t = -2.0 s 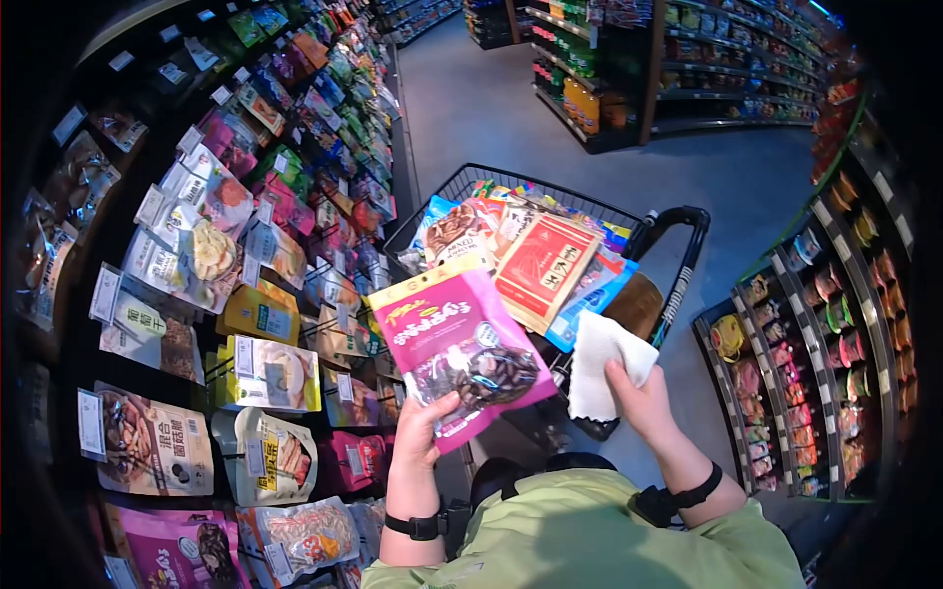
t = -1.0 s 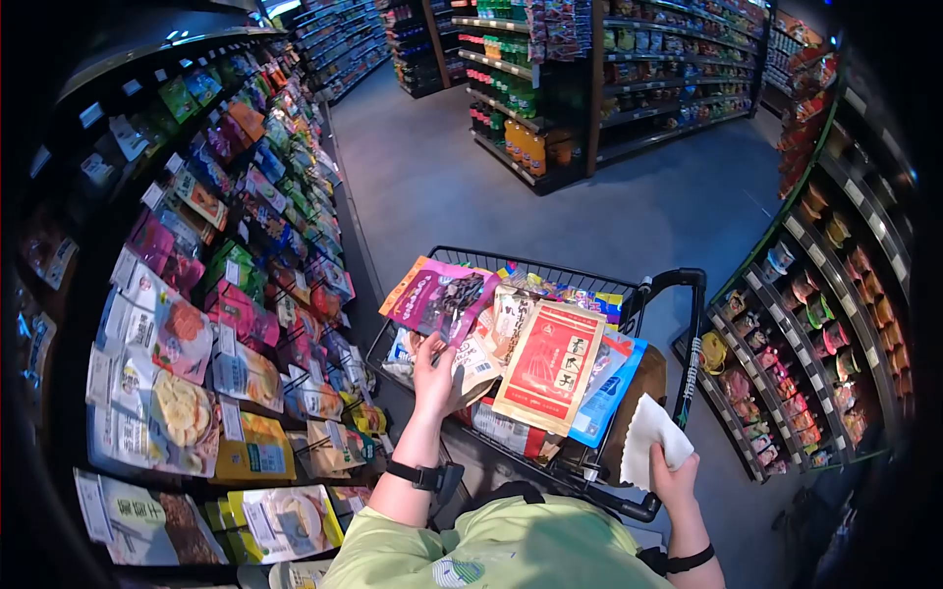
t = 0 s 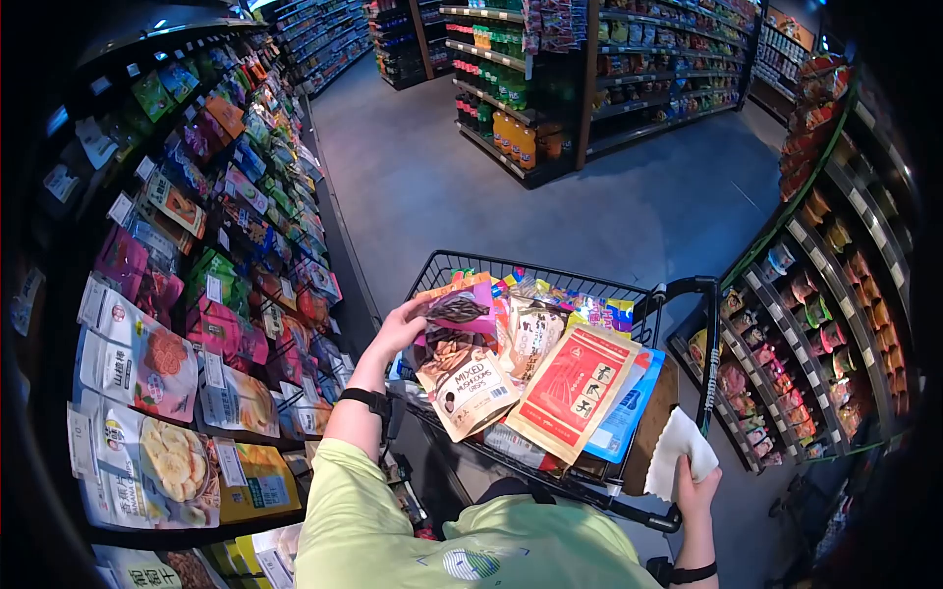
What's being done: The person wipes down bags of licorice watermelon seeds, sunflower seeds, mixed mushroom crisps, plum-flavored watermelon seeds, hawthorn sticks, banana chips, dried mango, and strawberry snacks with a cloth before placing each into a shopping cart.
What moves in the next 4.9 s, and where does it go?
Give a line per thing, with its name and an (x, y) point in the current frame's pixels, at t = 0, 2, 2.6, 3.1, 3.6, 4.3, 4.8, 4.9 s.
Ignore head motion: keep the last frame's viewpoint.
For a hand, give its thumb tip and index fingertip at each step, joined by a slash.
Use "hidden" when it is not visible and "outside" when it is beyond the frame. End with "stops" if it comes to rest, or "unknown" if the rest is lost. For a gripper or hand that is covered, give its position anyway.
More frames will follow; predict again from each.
pink bag of plum-flavored watermelon seeds: (457, 308) (391, 170) stops
white cleaning cloth: (679, 452) (714, 402) (721, 314) (712, 305) (701, 297) (682, 297) (671, 275) (668, 272)
black wire shopping cart: (548, 383) (574, 342) (562, 315) (558, 306) (555, 296) (546, 284) stops
left hand: (430, 325)/(439, 300) (571, 366)/(560, 339) (636, 361)/(624, 330) (588, 339)/(588, 313) (594, 317)/(593, 308) (526, 301)/(530, 278) (474, 275)/(461, 255) (473, 274)/(460, 256)
right hand: (684, 459)/(690, 446) (710, 438)/(713, 402) (716, 352)/(720, 318) (704, 334)/(707, 311) (691, 328)/(694, 311) (664, 330)/(669, 311) (664, 314)/(669, 281) (662, 312)/(665, 277)

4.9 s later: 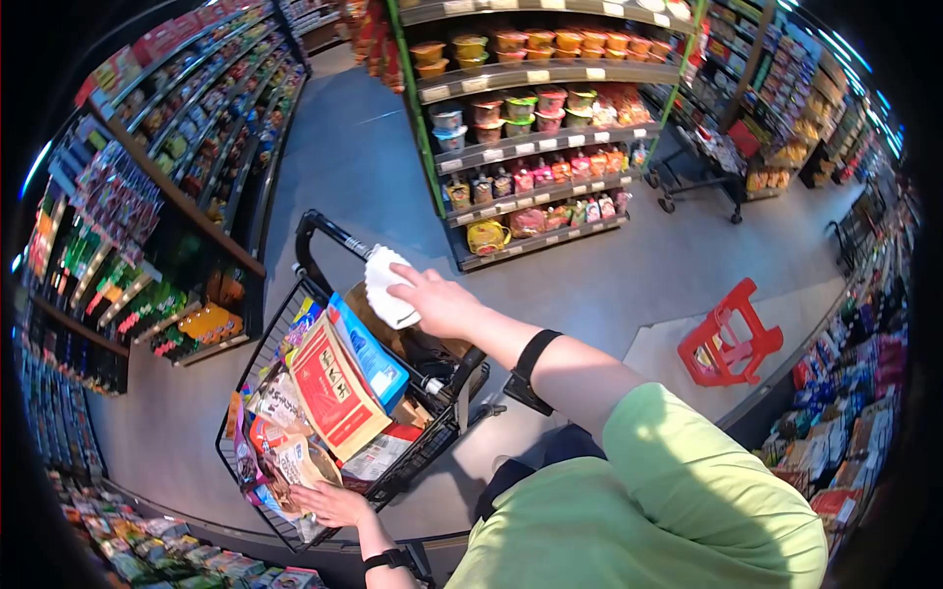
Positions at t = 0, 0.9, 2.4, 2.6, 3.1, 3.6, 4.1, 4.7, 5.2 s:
white cleaning cloth: (390, 286) (353, 265) hidden hidden outside outside outside outside outside
black wire shopping cart: (346, 395) (320, 402) (223, 501) stops
left hand: (316, 484)/(292, 488) (306, 455)/(281, 473) unknown
right hand: (432, 314)/(395, 292) (377, 268)/(348, 264) (239, 489)/(226, 489) (256, 546)/(242, 551) outside outside outside outside outside

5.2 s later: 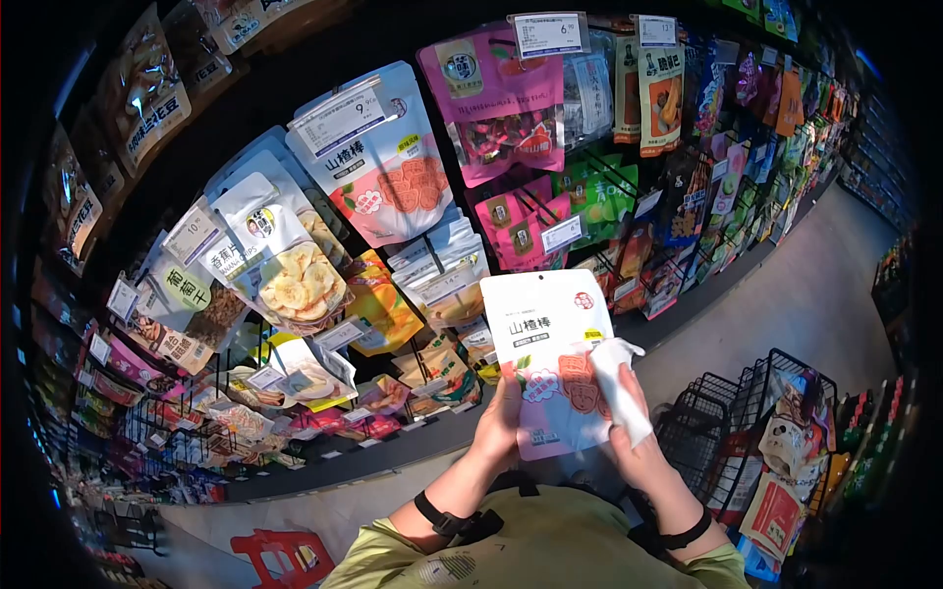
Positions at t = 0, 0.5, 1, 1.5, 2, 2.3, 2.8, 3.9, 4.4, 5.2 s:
white cleaning cloth: (620, 386) (664, 400) (556, 431) (632, 342) (540, 447) (645, 355) (566, 452) (655, 427) (733, 523) (788, 573)
white and pink bag of hawthorn sticks: (551, 361) (596, 381) (569, 337) (586, 387) (538, 361) (544, 355) (537, 340) (634, 369) (700, 459) (803, 507)
left hand: (514, 381)/(535, 365) (546, 384)/(548, 365) (551, 473)/(576, 389) (524, 487)/(583, 431) (487, 433)/(536, 378) (489, 438)/(529, 360) (517, 421)/(551, 363) (614, 425)/(632, 378) (696, 461)/(698, 456) (761, 472)/(761, 464)
right hand: (621, 425)/(620, 380) (648, 397)/(631, 380) (549, 484)/(540, 430) (614, 392)/(617, 340) (565, 483)/(532, 456) (624, 399)/(629, 353) (576, 470)/(557, 453) (606, 434)/(616, 393) (731, 502)/(731, 492) (796, 575)/(793, 568)

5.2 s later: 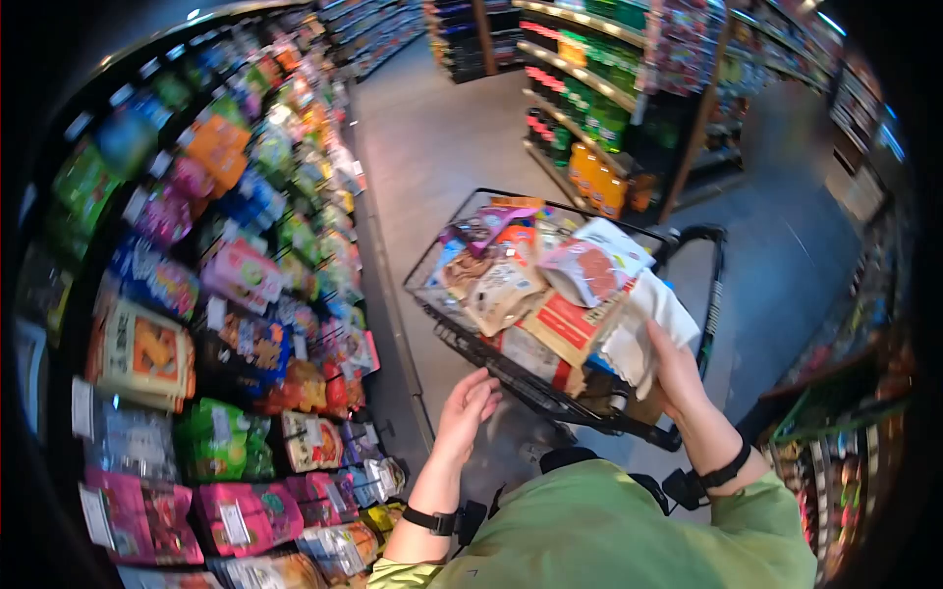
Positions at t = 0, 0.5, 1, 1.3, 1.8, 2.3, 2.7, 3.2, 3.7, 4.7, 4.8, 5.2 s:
white cleaning cloth: (648, 330) (407, 483) outside outside outside outside outside outside outside outside outside outside
left hand: (487, 386)/(486, 372) (356, 563)/(346, 552) unknown
right hand: (654, 323)/(646, 315) (400, 483)/(402, 454) outside outside outside outside outside outside outside outside outside outside

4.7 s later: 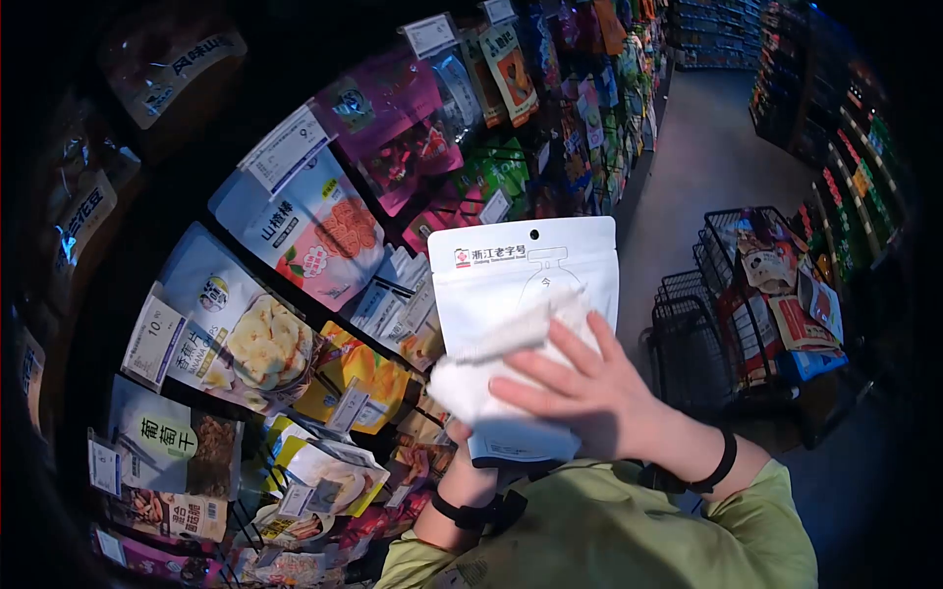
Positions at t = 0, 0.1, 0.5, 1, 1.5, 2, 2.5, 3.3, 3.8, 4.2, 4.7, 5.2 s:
white cleaning cloth: (508, 383) (538, 324) (644, 336) (652, 354) (646, 352) (644, 331) (647, 302) (626, 390) (715, 369) (804, 329) (845, 328) (796, 353)
white bag of banana chips: (526, 336) (533, 352) (524, 357) (533, 355) (528, 353) (545, 340) (550, 333) (502, 305) (700, 306) (777, 273) (803, 315) (802, 306)
left hand: (504, 412)/(510, 333) (485, 421)/(510, 343) (434, 427)/(489, 346) (443, 420)/(491, 343) (441, 419)/(490, 342) (460, 374)/(506, 323) (480, 368)/(529, 329) (508, 378)/(546, 335) (675, 323)/(675, 293) (760, 309)/(765, 273) (770, 355)/(794, 337) (768, 377)/(785, 349)
right hand: (547, 425)/(506, 385) (559, 389)/(530, 330) (641, 310)/(606, 302) (632, 345)/(604, 309) (624, 344)/(599, 307) (627, 309)/(607, 288) (642, 299)/(632, 282) (622, 403)/(612, 386) (686, 369)/(681, 335) (779, 322)/(793, 304) (846, 353)/(855, 331) (813, 349)/(820, 353)

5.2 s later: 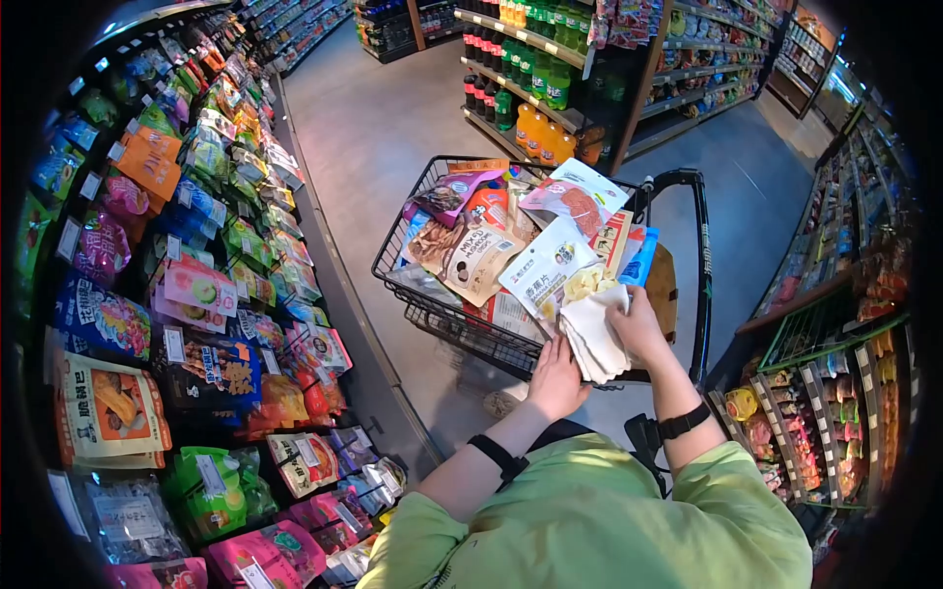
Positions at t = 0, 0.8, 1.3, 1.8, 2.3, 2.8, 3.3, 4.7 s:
white cleaning cloth: (597, 333) (469, 409) outside outside outside outside outside outside
left hand: (588, 387)/(580, 340) (425, 489)/(394, 461) outside outside outside outside outside outside
right hand: (615, 312)/(625, 294) (470, 381)/(453, 359) outside outside outside outside outside outside

